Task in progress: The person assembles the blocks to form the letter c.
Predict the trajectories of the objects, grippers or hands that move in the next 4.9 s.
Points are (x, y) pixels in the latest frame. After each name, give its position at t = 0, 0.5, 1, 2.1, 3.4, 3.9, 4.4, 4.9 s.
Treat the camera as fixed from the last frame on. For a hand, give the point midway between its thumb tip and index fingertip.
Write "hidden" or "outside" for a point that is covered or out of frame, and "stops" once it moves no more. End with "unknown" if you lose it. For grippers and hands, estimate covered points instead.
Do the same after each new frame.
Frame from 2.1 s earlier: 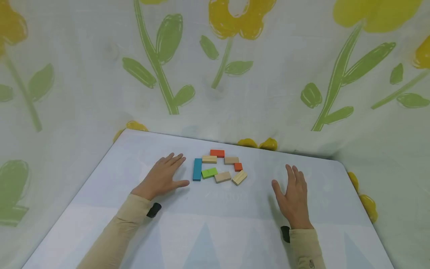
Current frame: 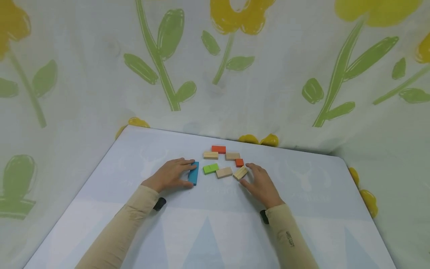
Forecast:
long blue block: (193, 173) (191, 179) (187, 183) stops
pale yellow wooden block: (241, 173) (240, 173) (240, 173) (241, 174) (207, 153) (198, 158) (194, 160) (195, 164)
left hand: (193, 177) (190, 183) (186, 187) stops
right hand: (242, 174) (238, 172) (238, 174) (240, 175) (205, 155) (195, 159) (191, 162) (192, 165)

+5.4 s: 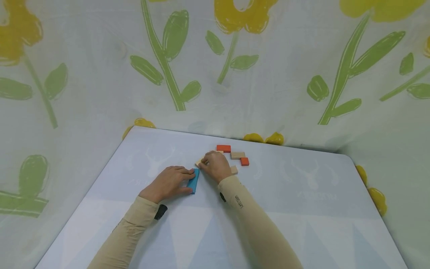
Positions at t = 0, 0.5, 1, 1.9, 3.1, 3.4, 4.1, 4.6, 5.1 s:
tan wooden block: (234, 170) (234, 170) (234, 170) (234, 170) (234, 170) (225, 171) (226, 172) (228, 169) (223, 169)
left hand: (192, 184) (192, 184) (192, 184) (192, 175) (196, 172) stops
right hand: (199, 164) (199, 166) (199, 165) (208, 162) (227, 172) (226, 173) (227, 172) (228, 169) (223, 169)

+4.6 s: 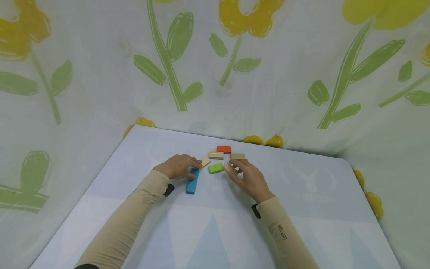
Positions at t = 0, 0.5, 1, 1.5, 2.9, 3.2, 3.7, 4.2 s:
tan wooden block: (230, 169) (226, 168) (218, 178) (211, 188) (203, 197) (203, 198) (197, 204) (196, 204)
right hand: (228, 170) (223, 170) (216, 179) (208, 189) (204, 202) (204, 205) (198, 211) (196, 210)

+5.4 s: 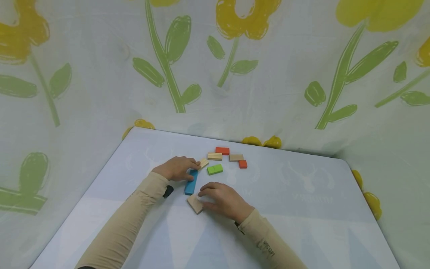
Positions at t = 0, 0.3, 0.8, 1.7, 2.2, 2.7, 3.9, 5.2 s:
right hand: (199, 202) (205, 194) (213, 175) (214, 159) (212, 162) (209, 170) (212, 173) (213, 173)

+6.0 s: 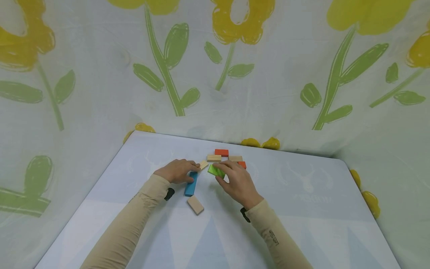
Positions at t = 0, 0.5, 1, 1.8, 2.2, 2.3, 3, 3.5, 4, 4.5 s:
lime green block: (216, 171) (216, 173) (216, 177) (220, 188) (219, 194) (219, 195) (216, 202) (214, 206) (214, 208) (216, 211)
right hand: (213, 173) (213, 175) (213, 179) (216, 191) (216, 196) (216, 197) (212, 204) (209, 208) (209, 211) (212, 213)

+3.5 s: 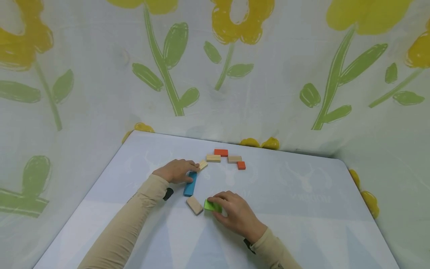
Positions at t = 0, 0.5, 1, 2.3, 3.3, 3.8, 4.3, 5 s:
right hand: (208, 208) (208, 211) (211, 213) (208, 215) (209, 208) (214, 187) (215, 170) (218, 160)

